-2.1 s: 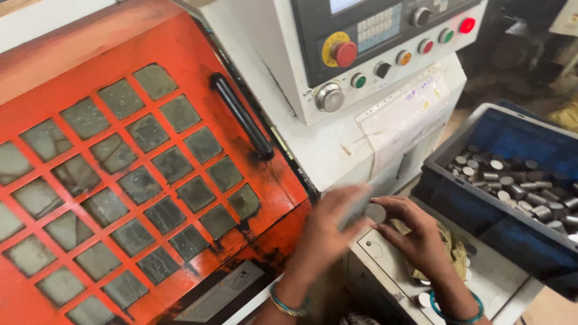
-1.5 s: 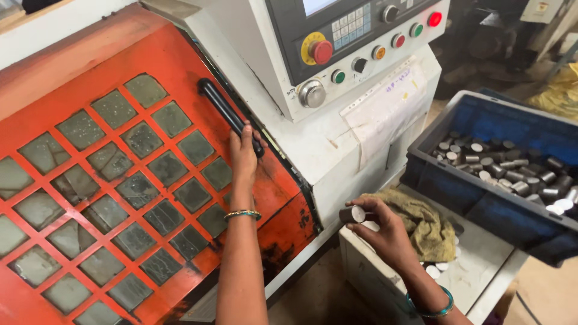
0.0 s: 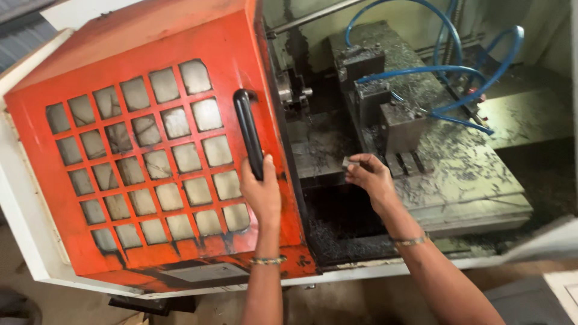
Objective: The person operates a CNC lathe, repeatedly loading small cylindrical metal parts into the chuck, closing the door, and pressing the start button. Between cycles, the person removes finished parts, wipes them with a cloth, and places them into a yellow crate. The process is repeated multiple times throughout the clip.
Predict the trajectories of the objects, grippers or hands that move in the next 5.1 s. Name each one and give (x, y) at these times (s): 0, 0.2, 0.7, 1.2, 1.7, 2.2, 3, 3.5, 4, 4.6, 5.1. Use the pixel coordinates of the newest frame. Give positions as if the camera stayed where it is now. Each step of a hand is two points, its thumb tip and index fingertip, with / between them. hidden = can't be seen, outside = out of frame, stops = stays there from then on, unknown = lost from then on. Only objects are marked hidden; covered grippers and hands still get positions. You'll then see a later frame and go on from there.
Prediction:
orange sliding lathe door with black handle: (154, 149) (156, 151) (151, 162) (125, 175) (117, 176) stops
small steel cylinder: (350, 162) (336, 138) (330, 127) (325, 117) (320, 108) (315, 110) stops
small steel cylinder: (306, 92) (306, 92) (306, 92) (302, 98) (325, 102) hidden hidden hidden hidden hidden hidden
left hand: (269, 157)/(263, 160) (275, 169)/(258, 164) (273, 200)/(250, 190) (241, 216)/(221, 208) (231, 220)/(211, 213) (233, 220)/(213, 213) (230, 227)/(208, 221) (230, 233)/(205, 226) (229, 236)/(210, 224) stops
right hand: (351, 165)/(351, 158) (337, 134)/(336, 129) (321, 93)/(320, 102) (306, 99)/(310, 109) (321, 96)/(320, 97) (317, 99)/(316, 101) (312, 103)/(315, 113) stops

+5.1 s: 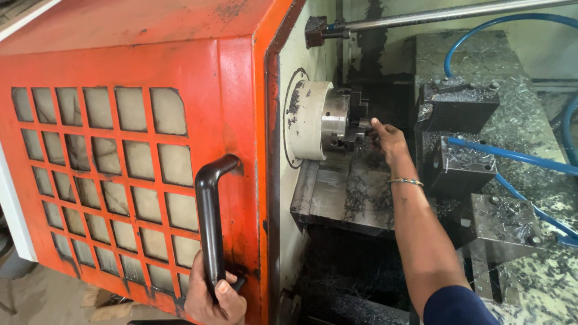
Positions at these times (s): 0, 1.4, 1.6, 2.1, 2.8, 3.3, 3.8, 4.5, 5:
orange sliding lathe door with black handle: (116, 166) (286, 109) (335, 129) (488, 201) outside outside stops
small steel cylinder: hidden (564, 302) outside outside outside outside outside outside outside
left hand: (220, 275)/(209, 244) (293, 199)/(280, 162) (333, 209)/(317, 170) (490, 257)/(477, 209) (573, 263)/(545, 204) outside outside outside outside
right hand: (372, 116)/(370, 127) (524, 279)/(540, 243) outside outside outside outside outside outside outside

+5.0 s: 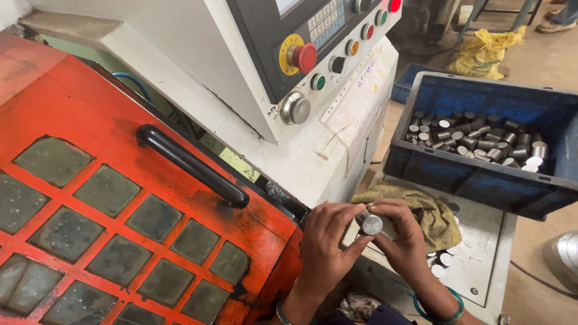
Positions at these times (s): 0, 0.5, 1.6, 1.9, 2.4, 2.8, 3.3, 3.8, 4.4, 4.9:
small steel cylinder: (370, 224) (370, 223) (371, 228) (361, 229) (362, 209) (307, 242) outside outside outside hidden
left hand: (373, 235)/(360, 205) (374, 234)/(363, 207) (378, 239)/(363, 211) (367, 237)/(352, 213) (370, 216)/(350, 199) (319, 248)/(294, 245) outside outside outside outside
right hand: (366, 233)/(373, 211) (363, 229)/(375, 209) (364, 227)/(380, 214) (346, 226)/(369, 213) (346, 214)/(367, 194) (306, 251)/(306, 227) outside outside outside outside

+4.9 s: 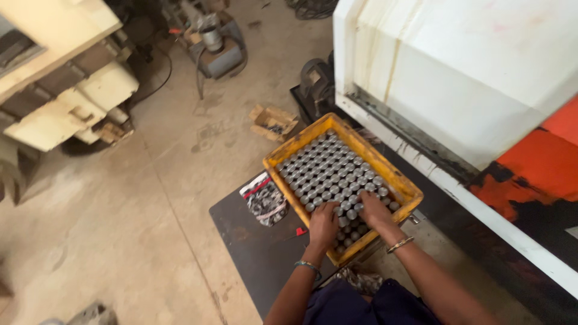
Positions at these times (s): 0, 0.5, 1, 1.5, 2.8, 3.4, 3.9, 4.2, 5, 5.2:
left hand: (335, 214)/(337, 204) (362, 199)/(363, 191) (515, 274)/(520, 273) outside outside outside outside outside outside outside
right hand: (359, 210)/(358, 196) (368, 205)/(372, 201) outside outside outside outside outside outside outside outside

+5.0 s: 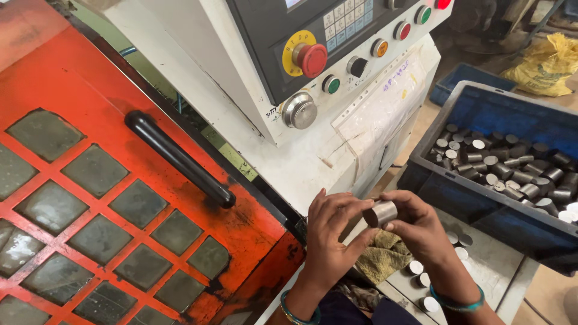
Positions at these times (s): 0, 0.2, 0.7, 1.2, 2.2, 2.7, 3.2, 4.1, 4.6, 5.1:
small steel cylinder: (380, 214) (386, 214) (385, 217) (376, 218) (386, 213) (384, 215) (377, 213) (360, 206) (360, 206) (353, 211)
left hand: (378, 231)/(370, 204) (376, 230)/(371, 202) (377, 231)/(375, 202) (370, 229)/(367, 204) (375, 216)/(376, 194) (377, 224)/(377, 203) (374, 230)/(368, 203) (353, 217)/(349, 192) (352, 219)/(350, 199) (346, 224)/(342, 200)
right hand: (388, 225)/(384, 198) (391, 228)/(392, 200) (386, 234)/(392, 204) (381, 236)/(380, 206) (382, 229)/(392, 201) (388, 236)/(395, 206) (386, 226)/(384, 197) (367, 220)/(366, 194) (365, 219)/(364, 194) (363, 225)/(361, 195)

